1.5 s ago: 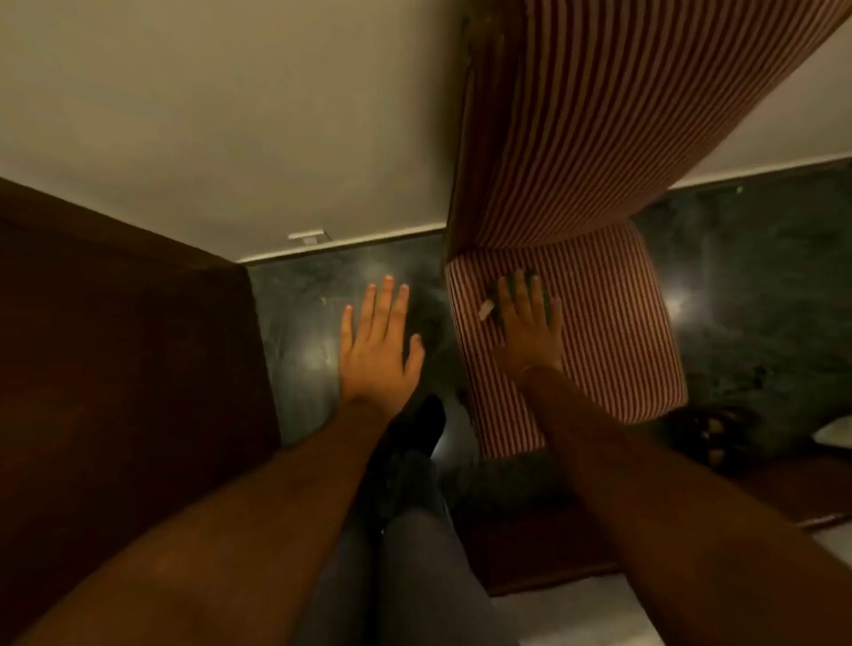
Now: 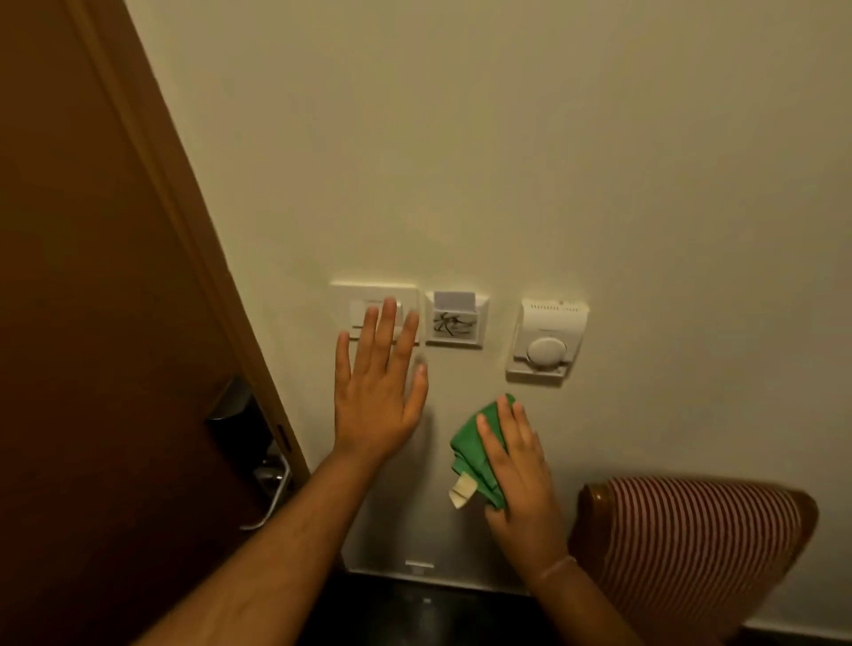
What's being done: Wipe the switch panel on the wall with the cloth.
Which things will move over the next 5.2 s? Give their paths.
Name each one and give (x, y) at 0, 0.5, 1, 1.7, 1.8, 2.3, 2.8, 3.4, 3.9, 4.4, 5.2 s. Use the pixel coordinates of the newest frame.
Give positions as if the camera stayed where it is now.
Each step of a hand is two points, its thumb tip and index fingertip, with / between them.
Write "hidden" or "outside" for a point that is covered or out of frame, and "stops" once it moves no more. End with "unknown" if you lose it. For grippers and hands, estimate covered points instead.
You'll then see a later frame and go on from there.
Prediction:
green cloth with white tag: (485, 450) (446, 351) (454, 369) (445, 358) (449, 357) (439, 348) (419, 335) (427, 362) (420, 351) (418, 342) (405, 351)
left hand: (418, 362)/(401, 304) (396, 203)/(389, 141) (398, 201)/(390, 142) (395, 204)/(389, 147) stops
right hand: (489, 482)/(485, 408) (442, 367)/(444, 319) (445, 369)/(470, 338) (436, 360)/(459, 327) (439, 360)/(460, 322) (433, 349)/(450, 311) (418, 337)/(432, 297) (422, 363)/(438, 329) (412, 351)/(437, 316) (408, 344)/(439, 308) (397, 348)/(425, 319)

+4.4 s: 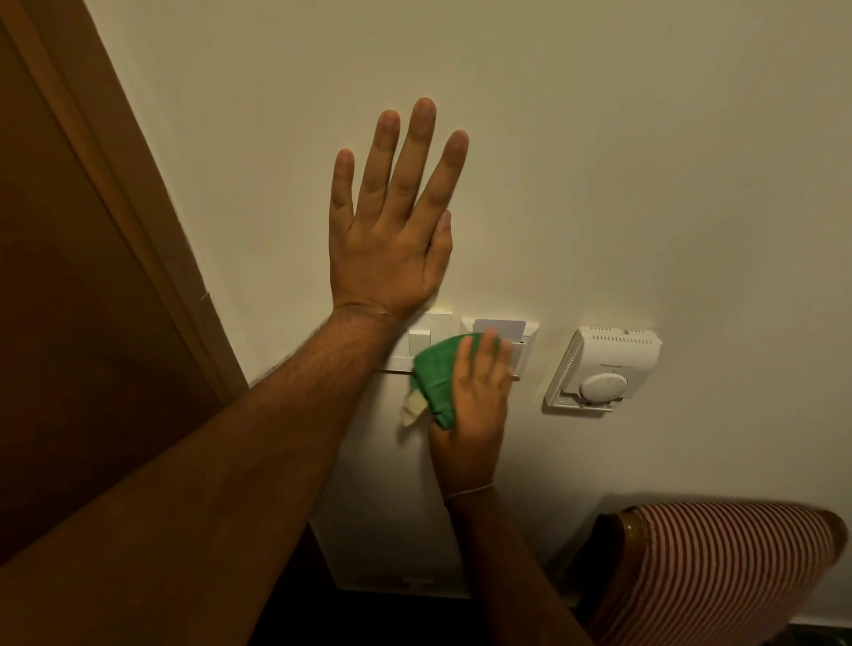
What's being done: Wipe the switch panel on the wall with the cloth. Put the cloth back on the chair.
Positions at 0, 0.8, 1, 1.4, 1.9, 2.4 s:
green cloth with white tag: (449, 376) (431, 386) (436, 363) (487, 381) (524, 400) (611, 605)
left hand: (432, 210)/(436, 134) (433, 212)/(438, 137) (430, 208)/(434, 131) (434, 205)/(435, 125) (448, 367)/(430, 291) (540, 630)/(524, 563)
right hand: (437, 378)/(477, 335) (423, 383)/(455, 346) (424, 367)/(459, 322) (466, 388)/(519, 340) (523, 419)/(555, 353) outside/(622, 568)

